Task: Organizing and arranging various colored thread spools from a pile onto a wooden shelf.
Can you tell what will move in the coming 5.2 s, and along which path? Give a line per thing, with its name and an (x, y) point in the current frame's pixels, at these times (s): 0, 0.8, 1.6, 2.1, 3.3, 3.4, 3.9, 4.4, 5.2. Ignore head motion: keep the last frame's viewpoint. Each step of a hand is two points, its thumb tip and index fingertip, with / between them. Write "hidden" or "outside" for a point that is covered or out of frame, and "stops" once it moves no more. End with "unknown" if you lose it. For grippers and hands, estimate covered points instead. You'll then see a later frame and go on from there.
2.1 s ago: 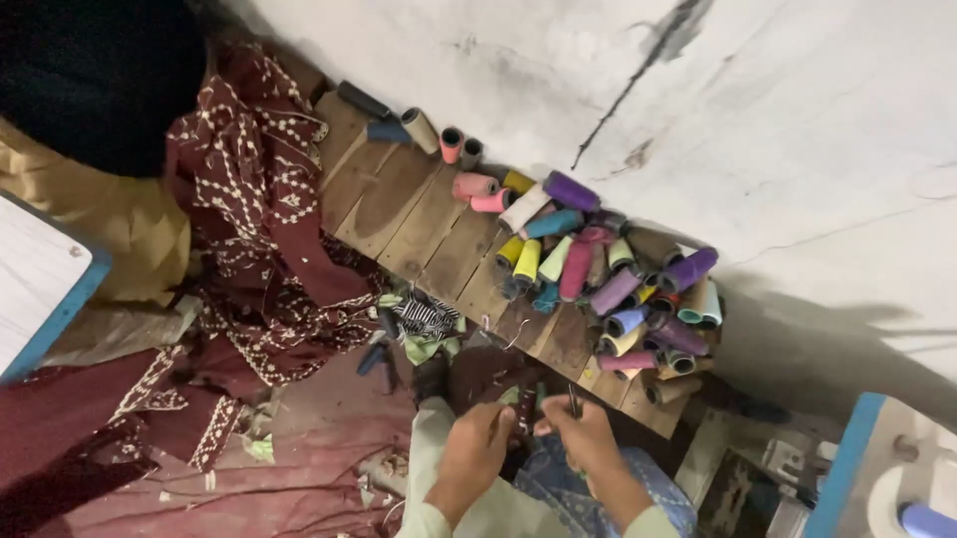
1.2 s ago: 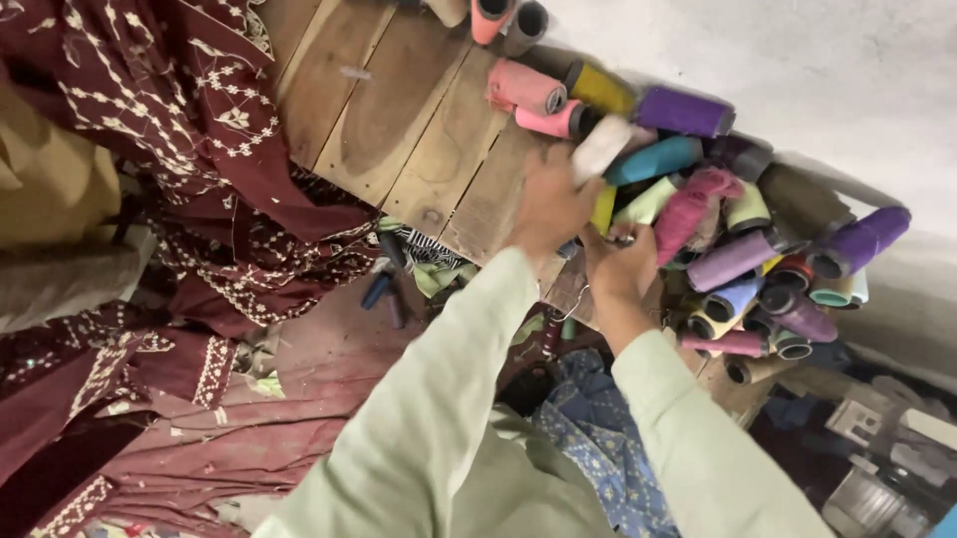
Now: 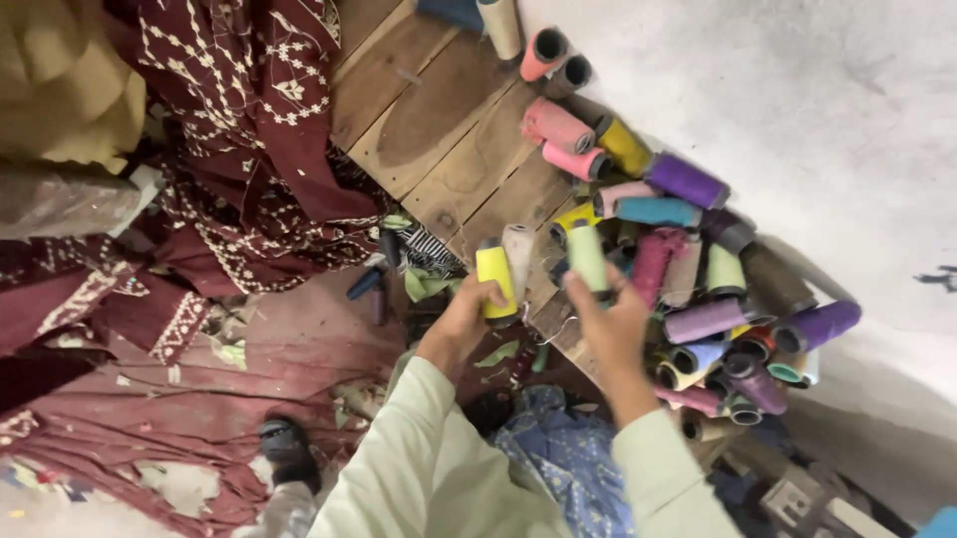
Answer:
pale green thread spool: (588, 257) (927, 386) hidden hidden hidden hidden hidden hidden hidden
left hand: (507, 300)/(514, 278) outside unknown
right hand: (556, 276)/(591, 267) outside unknown

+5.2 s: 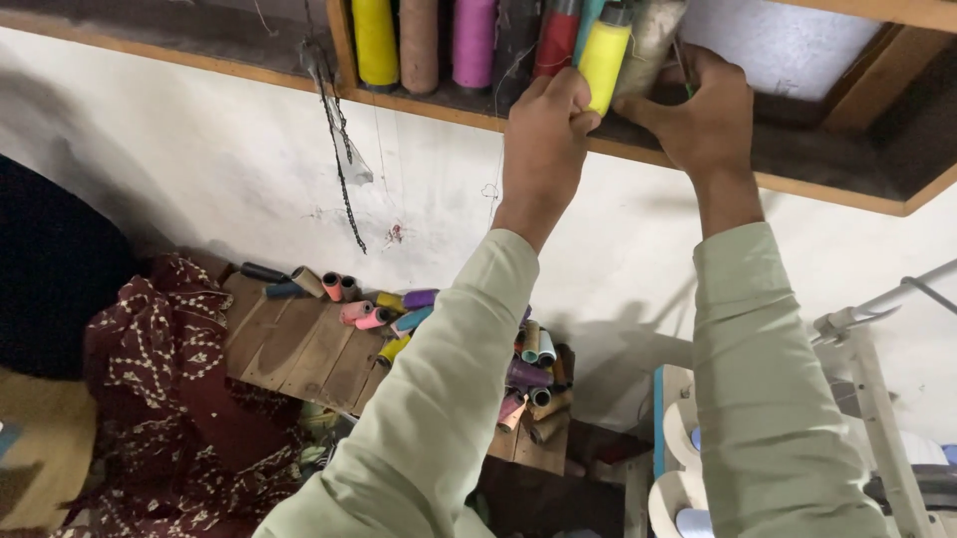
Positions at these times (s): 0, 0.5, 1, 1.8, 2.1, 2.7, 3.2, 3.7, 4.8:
mauve pink thread spool: (511, 403) (511, 403) (511, 403) (511, 403) (511, 403) (493, 407) (451, 428) (428, 409) (380, 420)
cream thread spool: (492, 395) (492, 395) (492, 395) (492, 395) (492, 395) (492, 395) (492, 395) (488, 406) (400, 417)
periwinkle blue thread spool: (488, 379) (488, 379) (488, 379) (488, 379) (488, 379) (488, 379) (488, 379) (488, 379) (470, 393)
green-handled thread snips: (683, 66) (690, 78) (680, 77) (714, 213) (632, 297) (543, 388) (503, 430) hidden hidden
left hand: (582, 119)/(578, 115) (577, 125)/(577, 119) (595, 111)/(572, 111) (524, 211)/(535, 186) (423, 414)/(432, 408) (441, 441)/(449, 435) (455, 441)/(454, 419) (445, 417)/(441, 418) (410, 411)/(405, 416)
right hand: (617, 103)/(644, 77) (623, 93)/(654, 81) (619, 96)/(648, 91) (710, 184)/(669, 202) (499, 425)/(505, 432) (491, 400)/(518, 414) (488, 409)/(497, 424) (484, 411)/(489, 423) (460, 400)/(468, 410)

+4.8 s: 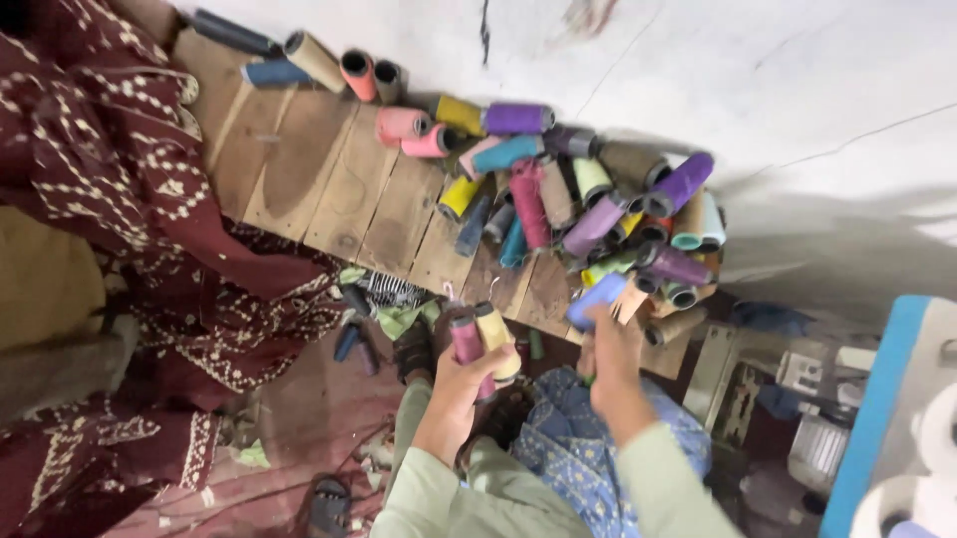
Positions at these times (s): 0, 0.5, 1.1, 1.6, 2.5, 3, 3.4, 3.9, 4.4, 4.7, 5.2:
mauve pink thread spool: (470, 351) (617, 410) hidden hidden hidden hidden hidden hidden hidden hidden hidden
cream thread spool: (496, 341) (639, 378) hidden hidden hidden hidden hidden hidden hidden hidden hidden
periwinkle blue thread spool: (597, 300) (695, 413) hidden hidden hidden hidden hidden hidden hidden hidden hidden
left hand: (520, 347)/(502, 336) (686, 454)/(666, 403) unknown
right hand: (584, 315)/(593, 328) (710, 485)/(710, 438) unknown

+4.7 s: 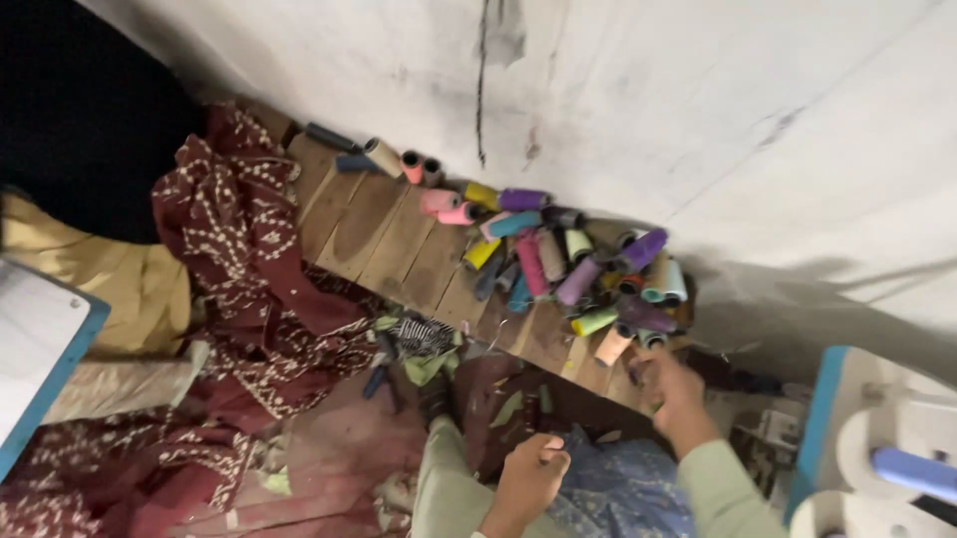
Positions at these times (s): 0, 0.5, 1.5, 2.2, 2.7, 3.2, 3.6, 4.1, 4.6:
plum thread spool: (646, 315) (633, 311) (590, 336) (583, 312) (589, 268) (593, 280) (693, 363) outside hidden
mint green thread spool: (652, 339) (650, 336) (646, 331) (601, 325) (607, 278) (612, 299) (742, 371) outside outside
dark purple thread spool: hidden hidden (625, 311) (631, 306) (619, 299) (651, 324) (757, 401) outside hidden
green-handled thread snips: hidden hidden hidden hidden hidden hidden (781, 449) outside hidden
left hand: (561, 447)/(561, 444) (631, 359)/(622, 334) (616, 350)/(605, 354) (613, 332)/(596, 314) (614, 289)/(603, 276) (623, 308)/(605, 284) (733, 401)/(707, 366) outside unknown
right hand: (639, 354)/(649, 365) (636, 310)/(664, 328) (653, 342)/(662, 353) (627, 308)/(642, 322) (637, 312)/(628, 294) (643, 337)/(659, 362) (721, 431)/(744, 388) outside outside

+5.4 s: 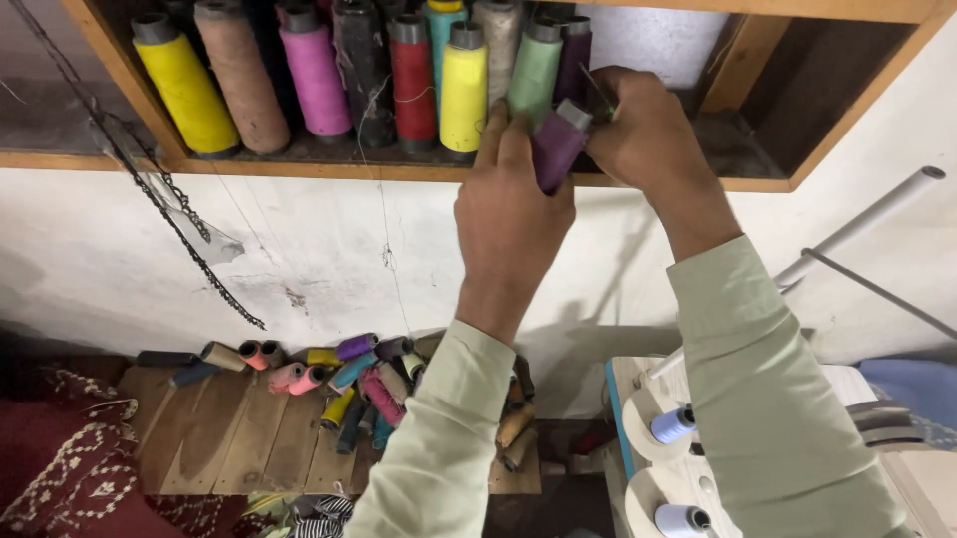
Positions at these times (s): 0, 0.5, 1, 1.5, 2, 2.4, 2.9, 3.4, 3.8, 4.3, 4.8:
plum thread spool: (558, 146) (557, 162) (564, 168) (547, 178) (653, 55) (604, 66) (603, 52) hidden hidden hidden hidden
mint green thread spool: (534, 72) (532, 78) (517, 88) stops
green-handled thread snips: (601, 94) (594, 89) (567, 100) (642, 163) (710, 55) (669, 55) (650, 67) (575, 408) outside (540, 501) (539, 453)
left hand: (559, 176)/(526, 120) (561, 187)/(528, 125) (565, 209)/(539, 180) (561, 212)/(533, 200) (559, 229)/(530, 193) (538, 212)/(527, 197) (545, 189)/(542, 186) (486, 387)/(480, 395) outside (511, 432)/(501, 417) (516, 429)/(503, 424)
right hand: (582, 127)/(585, 126) (557, 128)/(559, 112) (544, 135)/(581, 142) (604, 162)/(575, 135) (649, 71)/(663, 10) (599, 85)/(621, 55) (595, 98)/(621, 74) (556, 373)/(543, 380) outside (510, 451)/(528, 465) (523, 448)/(517, 460)

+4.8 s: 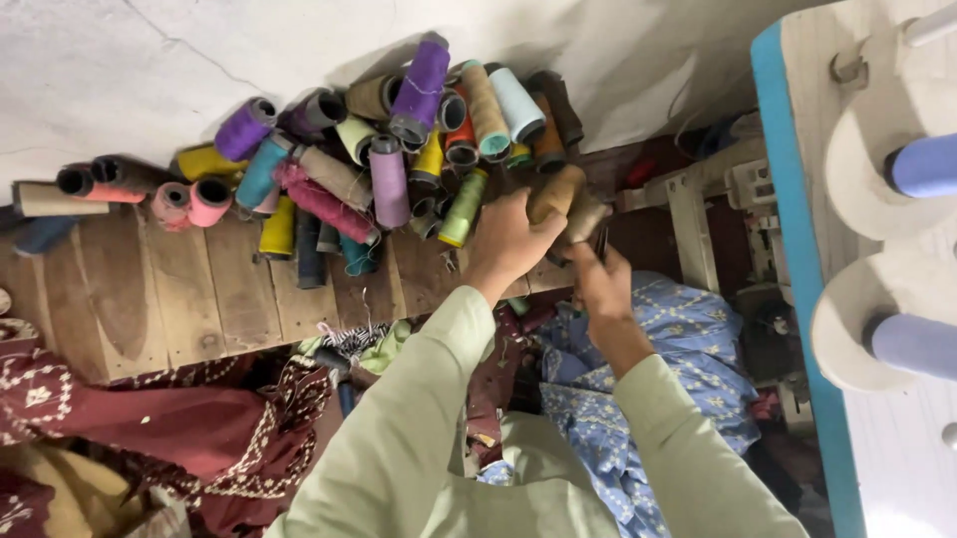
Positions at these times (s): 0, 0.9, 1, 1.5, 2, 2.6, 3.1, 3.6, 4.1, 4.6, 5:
tan thread spool: (555, 196) outside hidden hidden hidden hidden hidden hidden hidden hidden hidden
peach thread spool: (480, 241) (480, 241) (480, 241) (480, 241) (480, 241) (480, 241) (480, 241) (480, 241) (480, 241) (476, 249) (497, 254)
green-handled thread snips: (603, 242) (701, 409) (744, 480) hidden hidden hidden hidden hidden (541, 351) hidden hidden
left hand: (559, 215)/(531, 204) outside/(507, 376) outside/(467, 402) unknown
right hand: (575, 240)/(565, 256) (606, 420)/(606, 344) (636, 519)/(633, 362) unknown

